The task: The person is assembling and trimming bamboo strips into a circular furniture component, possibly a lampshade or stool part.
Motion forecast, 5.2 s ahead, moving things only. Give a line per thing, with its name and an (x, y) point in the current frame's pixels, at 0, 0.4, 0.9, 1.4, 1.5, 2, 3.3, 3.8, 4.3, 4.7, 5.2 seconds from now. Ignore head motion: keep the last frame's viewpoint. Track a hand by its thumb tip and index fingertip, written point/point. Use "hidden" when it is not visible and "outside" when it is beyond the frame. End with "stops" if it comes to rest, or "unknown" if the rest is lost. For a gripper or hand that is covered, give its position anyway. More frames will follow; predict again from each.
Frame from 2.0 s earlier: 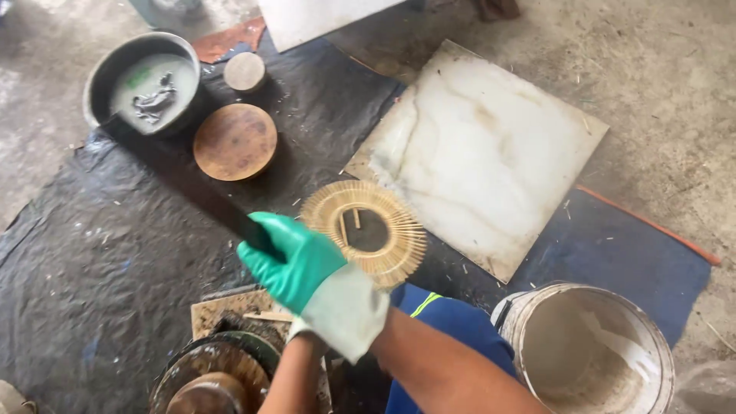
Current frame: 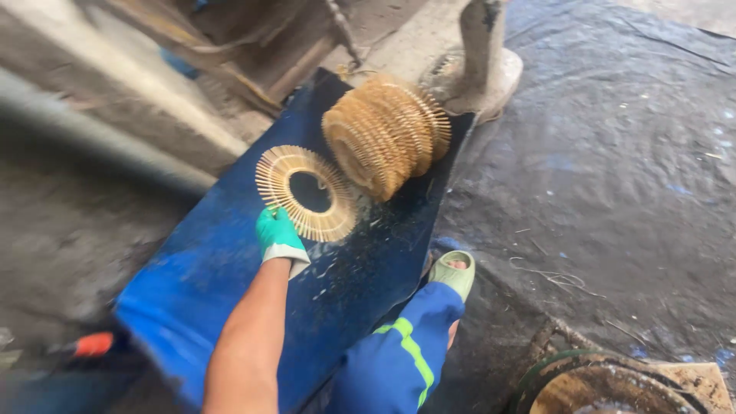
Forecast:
woven bamboo spoke ring: (307, 193) (427, 230) outside outside outside outside outside outside outside outside outside
left hand: (285, 206)/(288, 205) (341, 265)/(346, 245) outside outside outside (611, 384)/(600, 369) outside outside outside outside outside
right hand: outside/(713, 319) outside outside outside outside outside outside outside outside outside outside

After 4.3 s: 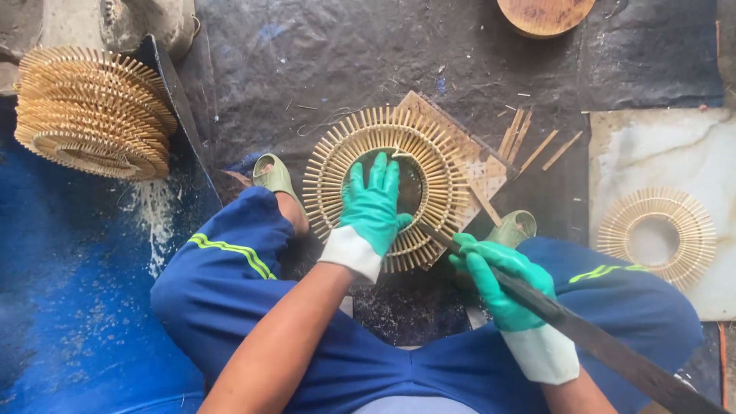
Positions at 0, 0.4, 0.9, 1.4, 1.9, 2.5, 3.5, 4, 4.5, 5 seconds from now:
woven bamboo spoke ring: (386, 189) (388, 186) (391, 181) (392, 180) (394, 183) (393, 181) (400, 182) (402, 187) (405, 193) (393, 196)
long dark metal blade: (563, 320) (590, 301) (570, 252) (514, 290) (512, 291) (508, 283) (510, 305) (531, 208) (470, 133) (470, 133)
left hand: (407, 223)/(394, 166) (405, 221)/(405, 167) (409, 211)/(393, 154) (407, 211)/(407, 160) (402, 218)/(414, 169) (408, 214)/(411, 160) (410, 219)/(421, 173) (350, 189)/(345, 168) (358, 199)/(342, 179) (354, 206)/(345, 186)
right hand: (473, 260)/(468, 240) (496, 250)/(485, 237) (570, 239)/(555, 216) (508, 253)/(496, 236) (504, 254)/(493, 242) (502, 252)/(492, 235) (505, 265)/(493, 255) (523, 202)/(542, 175) (505, 154)/(513, 152) (412, 142)/(432, 152)

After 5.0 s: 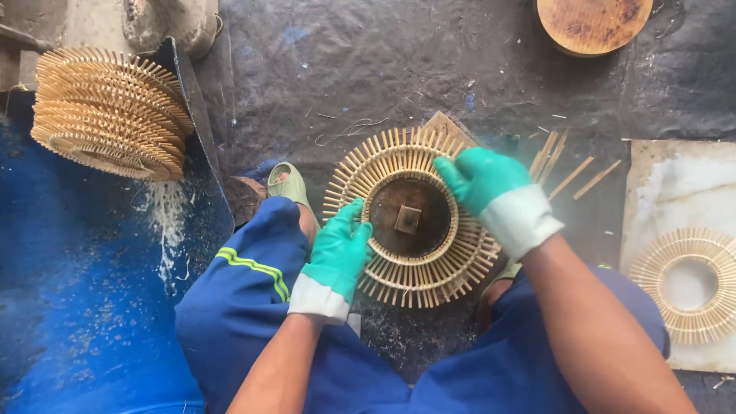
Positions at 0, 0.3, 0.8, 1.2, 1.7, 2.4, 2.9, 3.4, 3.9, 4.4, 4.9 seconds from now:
woven bamboo spoke ring: (413, 217) (408, 218) (417, 206) (421, 205) (420, 213) (451, 159) (413, 201) (413, 199) (402, 201) (402, 201) (397, 195)
round wooden mold with square peg: (411, 217) (411, 217) (411, 217) (411, 217) (411, 217) (411, 217) (411, 217) (411, 217) (405, 202) (397, 198) (397, 198)
left hand: (368, 223)/(359, 199) (370, 215)/(366, 196) (378, 214)/(374, 194) (373, 224)/(369, 204) (390, 242)/(371, 202) (379, 255)/(372, 210) (348, 219)/(344, 206) (354, 219)/(329, 201) (421, 247)/(418, 167) (393, 209)/(396, 177) (268, 178)/(314, 174)
right hand: (440, 164)/(460, 175) (397, 172)/(426, 170) (395, 165)/(427, 166) (447, 126)/(467, 138) (453, 178)/(471, 192) (584, 178)/(580, 148) (474, 188)/(479, 188) (469, 186)/(484, 190) (522, 176)/(532, 170) (550, 166)/(554, 154) (492, 160)/(474, 165)

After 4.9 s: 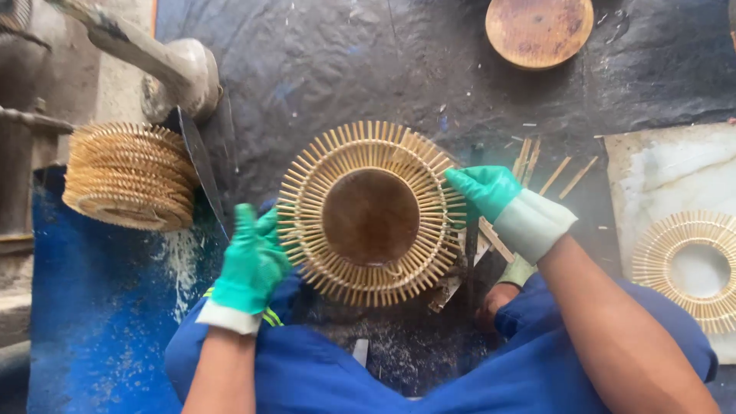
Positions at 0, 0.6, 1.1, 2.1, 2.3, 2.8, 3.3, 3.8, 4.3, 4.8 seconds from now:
woven bamboo spoke ring: (371, 214) (390, 229) (384, 222) (387, 219) (390, 225) (384, 235) (371, 232) (379, 219) stops
long dark metal blade: (473, 230) (473, 230) (479, 210) (530, 226) (528, 232) (550, 206) (472, 226) (498, 212) (476, 317) (464, 350)
round wooden mold with square peg: (370, 216) (388, 230) (382, 223) (383, 217) (388, 224) (383, 232) (369, 228) (378, 217) (379, 212) (382, 212)
flat bamboo stick: (495, 239) (495, 239) (496, 217) (499, 182) (492, 231) (497, 198) (446, 234) (481, 222) (465, 262) (441, 313)
left hand: (254, 208)/(297, 202) (333, 234)/(312, 227) (387, 251)/(348, 197) (398, 244)/(373, 190) (401, 247)/(381, 192) (400, 222)/(377, 180) (399, 229)/(406, 214) (398, 244)/(370, 188) stops
right hand: (451, 173)/(442, 181) (468, 154)/(468, 165) (471, 217)/(488, 219) (504, 210)/(508, 217) (502, 219)/(509, 224) (525, 207)/(532, 214) (457, 228)/(460, 224) (484, 222)/(498, 222) (475, 281)/(475, 265) (455, 324)/(452, 292)

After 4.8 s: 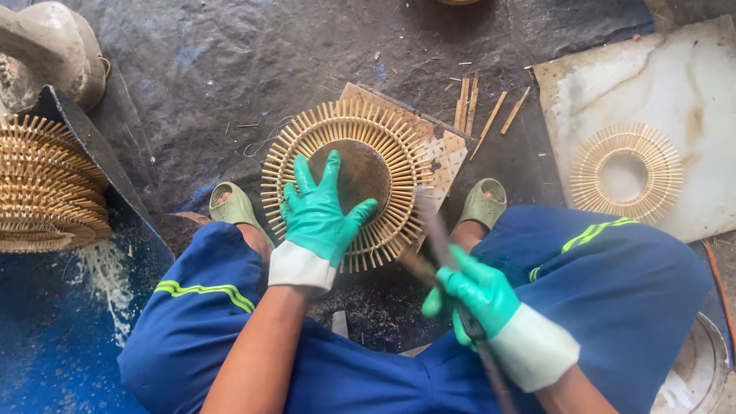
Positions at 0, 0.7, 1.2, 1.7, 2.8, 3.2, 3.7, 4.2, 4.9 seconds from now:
long dark metal blade: (462, 301) (466, 294) (510, 147) (477, 158) (551, 211) (563, 229) (555, 156) (479, 156) (546, 186)
flat bamboo stick: (428, 274) (433, 265) (463, 159) (453, 177) (438, 213) (439, 230) (449, 202) (439, 188) (428, 210)
left hand: (374, 209)/(332, 155) (374, 210)/(334, 154) (372, 213)/(333, 159) (368, 220)/(338, 160) (378, 225)/(347, 165) (376, 226)/(349, 165) (369, 231)/(355, 173) (373, 232)/(351, 170) (372, 233)/(357, 174)
right hand: (449, 279)/(435, 250) (457, 272)/(445, 254) (476, 161)/(503, 135) (458, 176)/(477, 157) (473, 204)/(466, 181) (454, 214)/(439, 205) (476, 189)/(476, 178) (448, 182)/(462, 182) (449, 186)/(444, 179)

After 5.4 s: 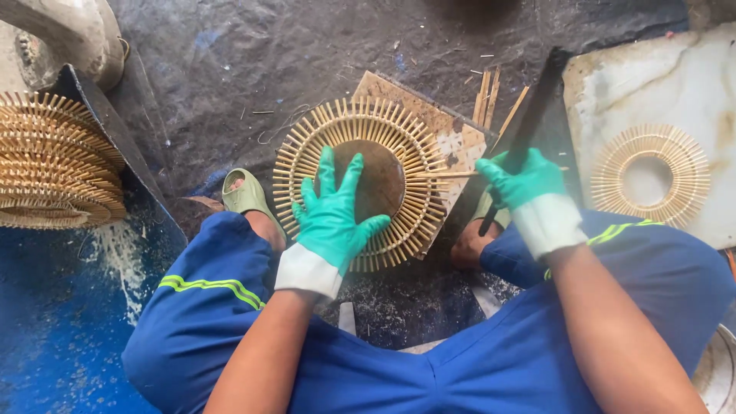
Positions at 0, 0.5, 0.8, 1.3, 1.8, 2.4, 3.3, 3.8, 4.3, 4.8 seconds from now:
woven bamboo spoke ring: (360, 184) (359, 187) (356, 183) (367, 194) (372, 210) (365, 202) (357, 183) (359, 193) (359, 196) (359, 176)
long dark metal blade: (521, 140) (508, 148) (509, 138) (463, 139) (424, 140) (424, 140) (424, 140) (424, 140) (424, 140) (439, 156)
round wooden mold with square peg: (361, 184) (359, 187) (358, 183) (366, 194) (372, 210) (369, 205) (356, 183) (359, 192) (357, 196) (357, 174)
flat bamboo stick: (466, 174) (461, 182) (459, 171) (474, 127) (464, 196) hidden hidden hidden hidden hidden
left hand: (386, 223)/(359, 156) (372, 231)/(363, 164) (383, 220)/(352, 154) (377, 223)/(351, 167) (372, 193)/(343, 158) (385, 191)/(345, 141) (377, 215)/(342, 158) (377, 199)/(331, 143) (374, 204)/(341, 150) (369, 209)/(331, 155)
right hand: (480, 165)/(492, 165) (474, 169)/(485, 170) (471, 161)/(483, 164) (492, 128)/(502, 147) (446, 138)/(456, 146) (384, 141)/(403, 148) (442, 184)/(458, 184) (417, 157)/(432, 165) (450, 167)/(454, 183) (445, 203)/(458, 194)

